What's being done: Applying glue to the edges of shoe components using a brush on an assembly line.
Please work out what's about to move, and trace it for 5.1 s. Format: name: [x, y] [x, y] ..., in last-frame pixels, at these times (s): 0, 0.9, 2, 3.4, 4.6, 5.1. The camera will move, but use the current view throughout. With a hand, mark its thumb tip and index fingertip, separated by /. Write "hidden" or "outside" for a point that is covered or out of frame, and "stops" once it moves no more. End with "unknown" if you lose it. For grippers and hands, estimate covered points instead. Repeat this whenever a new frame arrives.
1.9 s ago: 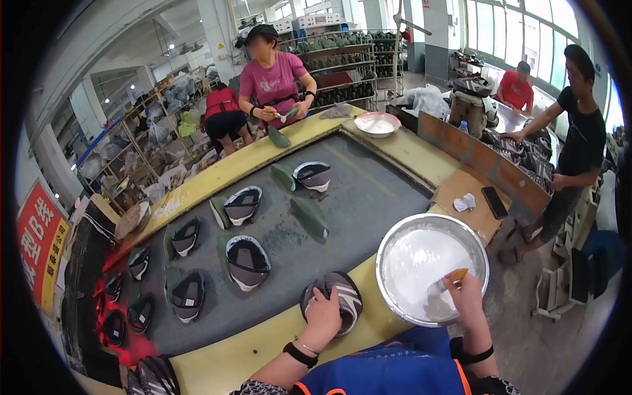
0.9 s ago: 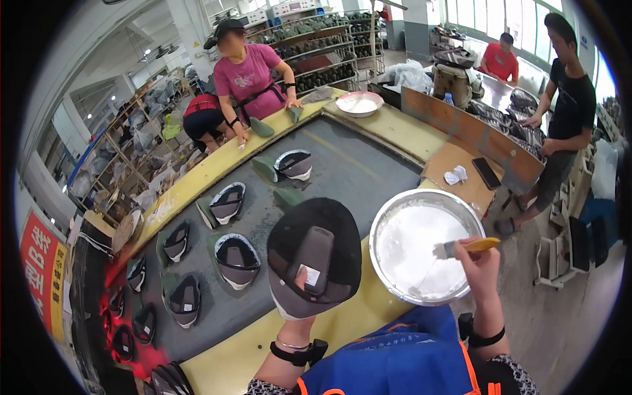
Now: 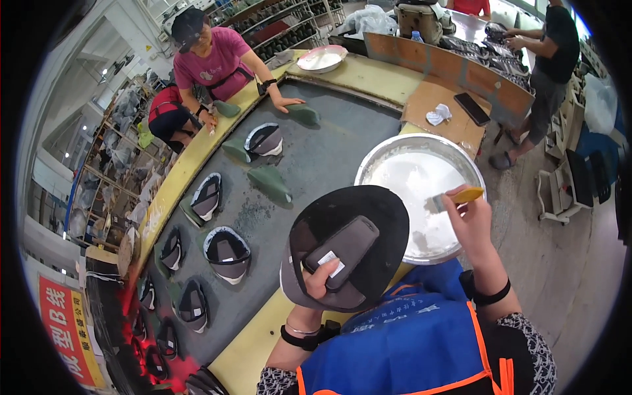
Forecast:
yellow-handled glue brush: [454, 198] [421, 191] [431, 202] [405, 203] [429, 188] [452, 185]
gray and black shoe upper: [346, 249] [382, 244] [346, 212] [341, 231] [278, 193] [279, 199]
left hand: [332, 261]/[337, 244] [355, 257]/[366, 248] [354, 239]/[341, 222] [355, 229]/[346, 206] [307, 203]/[315, 204] [273, 217]/[278, 210]
right hand: [445, 202]/[450, 199] [411, 200]/[417, 191] [420, 200]/[421, 205] [393, 214]/[407, 209] [417, 184]/[419, 191] [445, 177]/[449, 182]

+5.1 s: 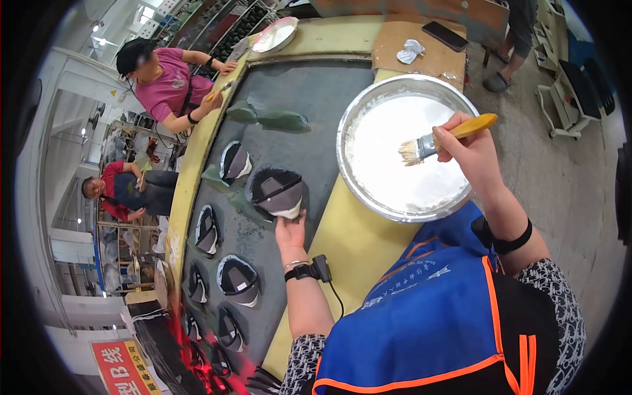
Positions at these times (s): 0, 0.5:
yellow-handled glue brush: [446, 137] [425, 157]
gray and black shoe upper: [278, 193] [267, 215]
left hand: [277, 212]/[280, 202] [246, 293]/[248, 291]
right hand: [435, 130]/[442, 134] [427, 146]/[427, 149]

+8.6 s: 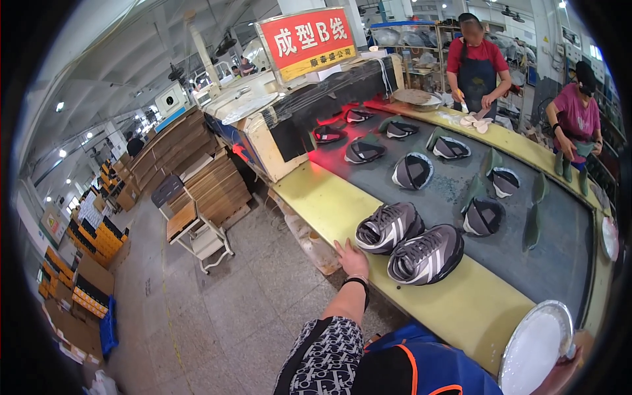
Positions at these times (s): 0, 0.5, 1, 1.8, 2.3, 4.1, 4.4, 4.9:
yellow-handled glue brush: hidden hidden hidden hidden [577, 348] [551, 382] [546, 381] [547, 365]
gray and black shoe upper: [425, 255] [425, 255] [425, 255] [425, 255] [430, 255] [477, 214] [492, 287] [464, 274]
left hand: [354, 248]/[347, 239] [355, 248]/[348, 239] [356, 249]/[349, 239] [345, 251]/[337, 242] [428, 271]/[440, 257] [498, 240]/[502, 249] [502, 283]/[504, 281] [483, 281]/[488, 285]

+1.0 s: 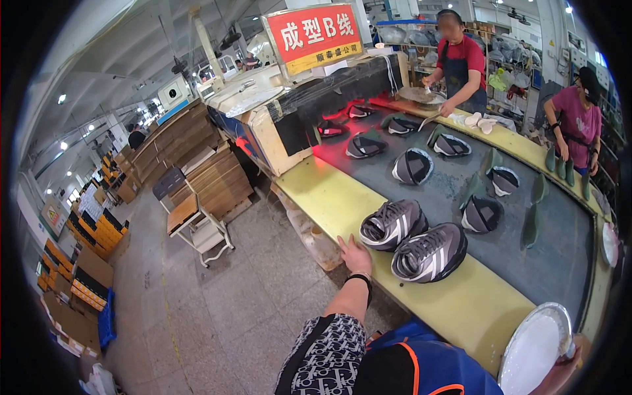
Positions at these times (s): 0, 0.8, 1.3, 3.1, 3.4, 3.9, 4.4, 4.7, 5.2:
yellow-handled glue brush: hidden hidden [574, 351] [547, 383] [543, 382] [544, 366] [543, 367] [543, 366] [549, 361]
gray and black shoe upper: [428, 253] [428, 253] [431, 252] [491, 217] [499, 285] [479, 277] [505, 337] [508, 339] [517, 315]
left hand: [358, 244]/[351, 235] [347, 246]/[339, 237] [430, 268]/[442, 254] [499, 238]/[503, 248] [502, 282]/[505, 280] [484, 279]/[488, 283] [514, 328]/[509, 337] [522, 328]/[515, 337] [523, 312]/[531, 301]

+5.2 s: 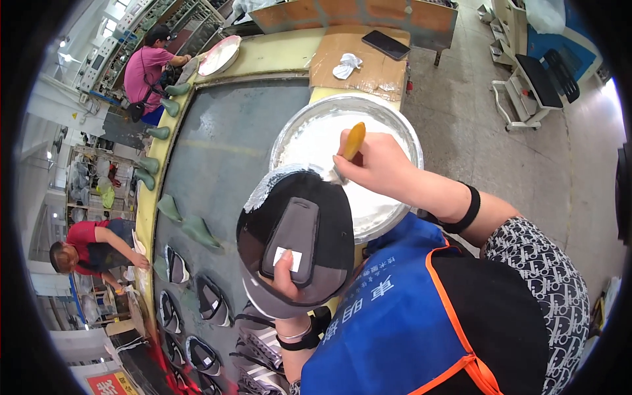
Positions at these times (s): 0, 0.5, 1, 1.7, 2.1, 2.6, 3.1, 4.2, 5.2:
yellow-handled glue brush: [348, 153] [330, 142] [329, 181] [340, 191] [328, 166] [351, 151] [369, 145] [358, 169] [332, 170]
gray and black shoe upper: [295, 240] [300, 223] [269, 217] [277, 265] [225, 234] [193, 222] [180, 222] stops
gray and black shoe upper: [257, 334] [257, 334] [257, 334] [257, 334] [257, 334] [257, 334] [257, 334] [259, 283] [292, 260]
left hand: [287, 255]/[271, 237] [316, 248]/[311, 238] [285, 231]/[297, 229] [254, 242]/[219, 225] [261, 240]/[251, 235] [205, 245]/[207, 234] [232, 340]/[224, 328] [256, 300]/[268, 292] [283, 276]/[277, 255]
right hand: [338, 159]/[351, 158] [320, 152]/[330, 148] [320, 195]/[336, 183] [322, 203]/[339, 207] [317, 172]/[328, 174] [345, 143]/[353, 148] [364, 133]/[362, 137] [355, 174]/[363, 165] [324, 175]/[336, 172]

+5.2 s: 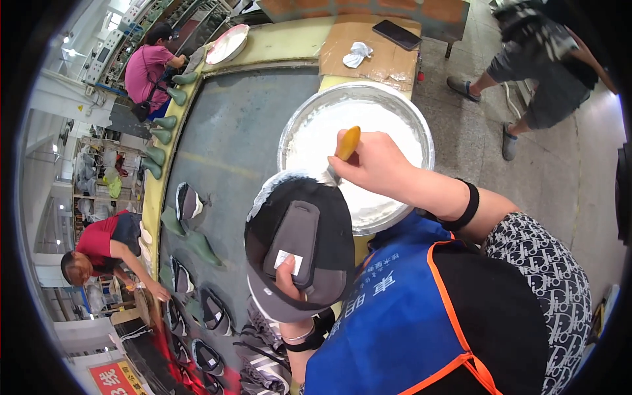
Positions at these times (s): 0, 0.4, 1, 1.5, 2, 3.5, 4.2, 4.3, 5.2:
yellow-handled glue brush: [342, 155] [344, 163] [335, 176] [327, 187] [333, 188] [356, 148] [366, 147] [355, 156] [354, 159]
gray and black shoe upper: [299, 245] [290, 221] [280, 212] [298, 254] [285, 251] [218, 257] stops
gray and black shoe upper: [263, 326] [263, 326] [263, 326] [263, 326] [263, 326] [276, 317] [288, 250] [313, 239] [298, 228]
left hand: [290, 261]/[285, 240] [300, 242]/[302, 237] [291, 231]/[290, 221] [268, 237]/[261, 224] [260, 234]/[243, 220] [279, 342]/[263, 322] [272, 265]/[287, 260] [297, 250]/[315, 251] [296, 245]/[282, 229]
right hand: [334, 160]/[345, 157] [334, 168]/[345, 169] [327, 189]/[342, 179] [318, 202]/[335, 192] [317, 197]/[334, 198] [349, 141]/[353, 141] [361, 156]/[365, 148] [349, 166]/[352, 156] [344, 162]/[356, 163]

